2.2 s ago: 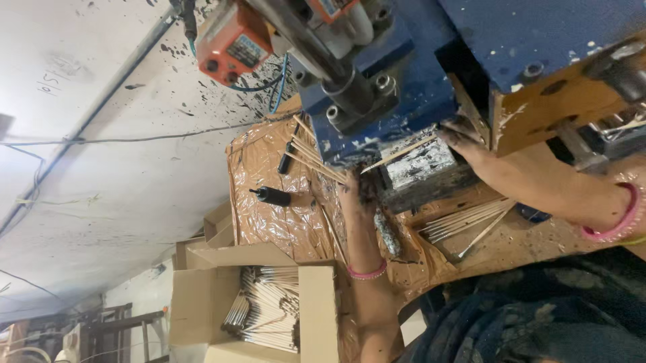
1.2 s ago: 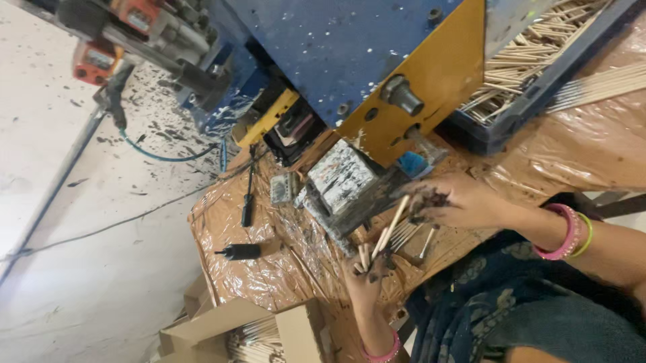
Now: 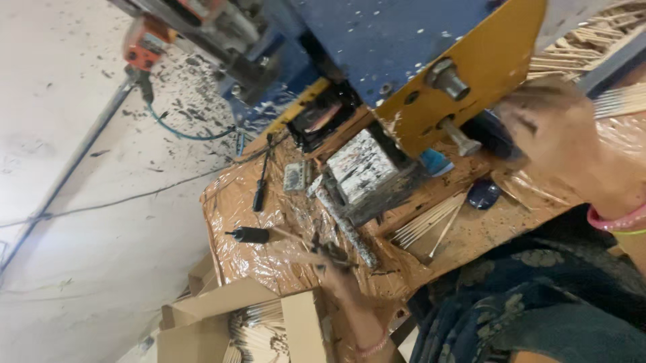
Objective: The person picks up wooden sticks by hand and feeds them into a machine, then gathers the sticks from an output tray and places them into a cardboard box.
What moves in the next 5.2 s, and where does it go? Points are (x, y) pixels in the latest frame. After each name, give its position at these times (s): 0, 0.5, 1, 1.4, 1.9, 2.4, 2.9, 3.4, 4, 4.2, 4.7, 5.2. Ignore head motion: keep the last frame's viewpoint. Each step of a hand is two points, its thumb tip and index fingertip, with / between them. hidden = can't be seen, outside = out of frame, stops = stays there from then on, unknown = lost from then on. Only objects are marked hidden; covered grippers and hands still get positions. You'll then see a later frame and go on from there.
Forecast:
small bunch of wooden sticks: (301, 245) (345, 229) (304, 184) (323, 233) (410, 253) (294, 178) (302, 201) (400, 224) (294, 178) (299, 176) (368, 229) (299, 173)
wooden stick: hidden (405, 207) (348, 183) (375, 176) hidden hidden hidden hidden hidden hidden hidden hidden
wooden stick: hidden hidden hidden hidden (425, 221) (350, 174) (369, 163) hidden hidden hidden hidden hidden
wooden stick: hidden hidden hidden hidden hidden hidden hidden (430, 209) (336, 182) (351, 167) hidden hidden
left hand: (320, 248)/(322, 241) (363, 242)/(357, 232) (332, 192)/(336, 191) (332, 240)/(329, 232) (391, 262)/(393, 251) (326, 186)/(329, 191) (323, 212)/(329, 208) (396, 245)/(386, 237) (325, 186)/(326, 183) (328, 185)/(333, 182) (370, 251)/(374, 245) (324, 189)/(331, 192)
right hand: (502, 106)/(495, 101) (427, 198)/(415, 188) (411, 164)/(407, 156) (438, 166)/(429, 160) (444, 213)/(431, 194) (399, 161)/(379, 151) (433, 151)/(427, 146) (449, 200)/(441, 192) (397, 162)/(388, 150) (383, 151)/(372, 145) (484, 160)/(494, 148) (394, 161)/(377, 158)

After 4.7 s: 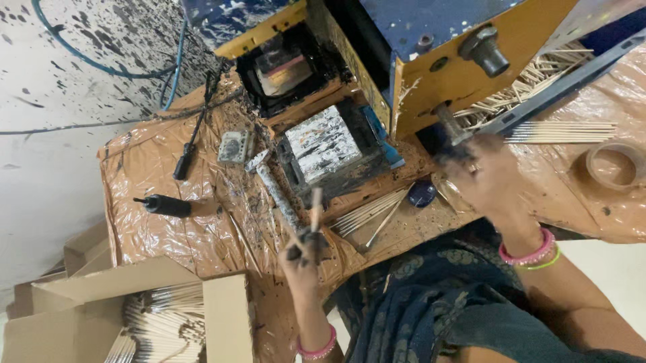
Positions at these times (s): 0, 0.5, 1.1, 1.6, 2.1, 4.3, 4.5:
small bunch of wooden sticks: (315, 214) (248, 139) (246, 157) hidden hidden hidden hidden
large bunch of wooden sticks: hidden hidden hidden hidden hidden (190, 348) (294, 279)
wooden stick: hidden hidden hidden (397, 197) (313, 137) hidden hidden
left hand: (313, 237)/(318, 231) (274, 163)/(282, 168) (275, 177)/(283, 175) (349, 226)/(351, 221) (276, 147)/(283, 151) (236, 332)/(220, 325) (311, 269)/(303, 265)
right hand: (446, 164)/(457, 155) (366, 147)/(348, 141) (378, 140)/(370, 130) (417, 198)/(409, 188) (368, 132)/(345, 119) unknown

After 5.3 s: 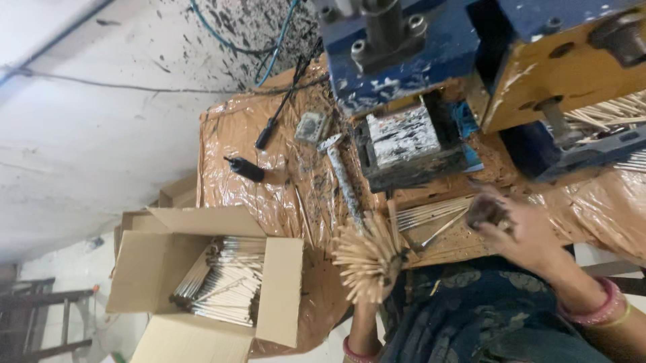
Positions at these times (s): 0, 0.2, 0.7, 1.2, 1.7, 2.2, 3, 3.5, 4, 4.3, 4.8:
large bunch of wooden sticks: (367, 258) (403, 237) (294, 140) (308, 131) (307, 123) (304, 206) (310, 129) (306, 148) (396, 208) (301, 141) (306, 131)
wooden stick: hidden (456, 217) (378, 128) (392, 120) hidden hidden hidden hidden hidden hidden hidden
wooden stick: hidden hidden hidden hidden hidden hidden hidden hidden (445, 193) (388, 144) hidden
left hand: (391, 254)/(387, 235) (410, 245)/(410, 214) (329, 154)/(328, 150) (340, 147)/(333, 138) (338, 138)/(333, 134) (341, 218)/(339, 205) (343, 154)/(335, 142) (342, 170)/(332, 159) (391, 205)/(391, 183) (332, 163)/(331, 156) (340, 150)/(336, 145)
right hand: (488, 221)/(484, 195) (472, 222)/(462, 211) (453, 131)/(421, 121) (458, 128)/(444, 101) (448, 109)/(447, 101) (579, 126)/(591, 102) (453, 134)/(430, 116) (461, 136)/(448, 127) (471, 192)/(463, 169) (440, 150)/(429, 144) (453, 125)/(442, 110)

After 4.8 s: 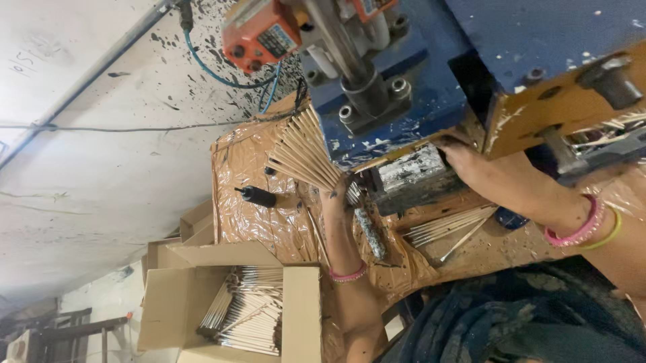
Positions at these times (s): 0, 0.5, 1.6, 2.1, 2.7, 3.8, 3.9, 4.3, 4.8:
large bunch of wooden sticks: (308, 156) (313, 224) (313, 152) (334, 227) (307, 144) (395, 217) (348, 195) (310, 144) (310, 163)
wooden stick: hidden hidden hidden hidden hidden (452, 209) (435, 201) (384, 151) (401, 144)
left hand: (344, 173)/(339, 166) (356, 232)/(345, 218) (347, 172)/(342, 162) (378, 228)/(363, 206) (341, 165)/(337, 157) (397, 239)/(389, 208) (368, 219)/(370, 196) (342, 161)/(343, 159) (345, 179)/(339, 168)
right hand: (457, 152)/(443, 136) (618, 117)/(630, 101) (448, 144)/(437, 134) (562, 157)/(579, 123) (447, 145)/(424, 133) (480, 205)/(466, 195) (481, 194)/(470, 183) (447, 153)/(428, 131) (476, 150)/(462, 139)

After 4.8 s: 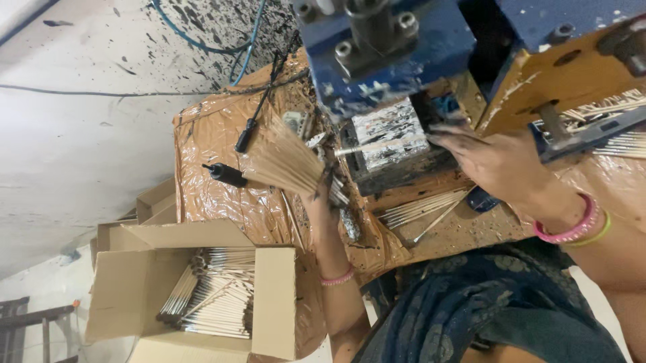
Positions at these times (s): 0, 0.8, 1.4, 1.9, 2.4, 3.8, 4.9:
large bunch of wooden sticks: (288, 161) (283, 157) (290, 154) (327, 262) (275, 145) (274, 170) (334, 233)
wooden stick: hidden (367, 160) (369, 144) hidden hidden hidden hidden
left hand: (323, 178)/(317, 167) (317, 174)/(315, 167) (325, 175)/(320, 167) (352, 257)/(348, 246) (318, 162)/(311, 156) (313, 187)/(304, 176) (348, 234)/(346, 219)
right hand: (455, 150)/(443, 140) (432, 161)/(411, 150) (427, 141)/(418, 134) (496, 184)/(497, 164) (428, 150)/(402, 142) (425, 166)/(409, 157) (504, 162)/(511, 143)

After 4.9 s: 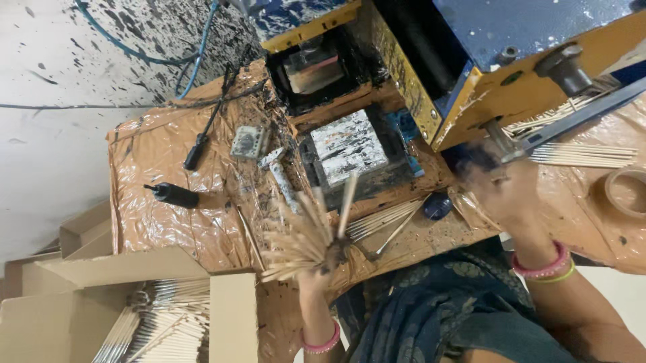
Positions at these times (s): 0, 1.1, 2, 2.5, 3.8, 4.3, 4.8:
large bunch of wooden sticks: (305, 240) (250, 147) (242, 147) (256, 138) (252, 138) (274, 226) (344, 240)
wooden stick: hidden hidden hidden hidden (336, 147) (400, 143) hidden
left hand: (319, 241)/(318, 225) (296, 166)/(290, 158) (288, 170)/(282, 165) (297, 166)/(295, 156) (294, 167)/(289, 155) (291, 224)/(283, 213) (337, 245)/(338, 233)
right hand: (470, 171)/(476, 153) (396, 137)/(388, 129) (406, 152)/(381, 143) (391, 142)/(383, 129) (395, 152)/(377, 131) (470, 154)/(464, 147) (403, 213)/(393, 193)

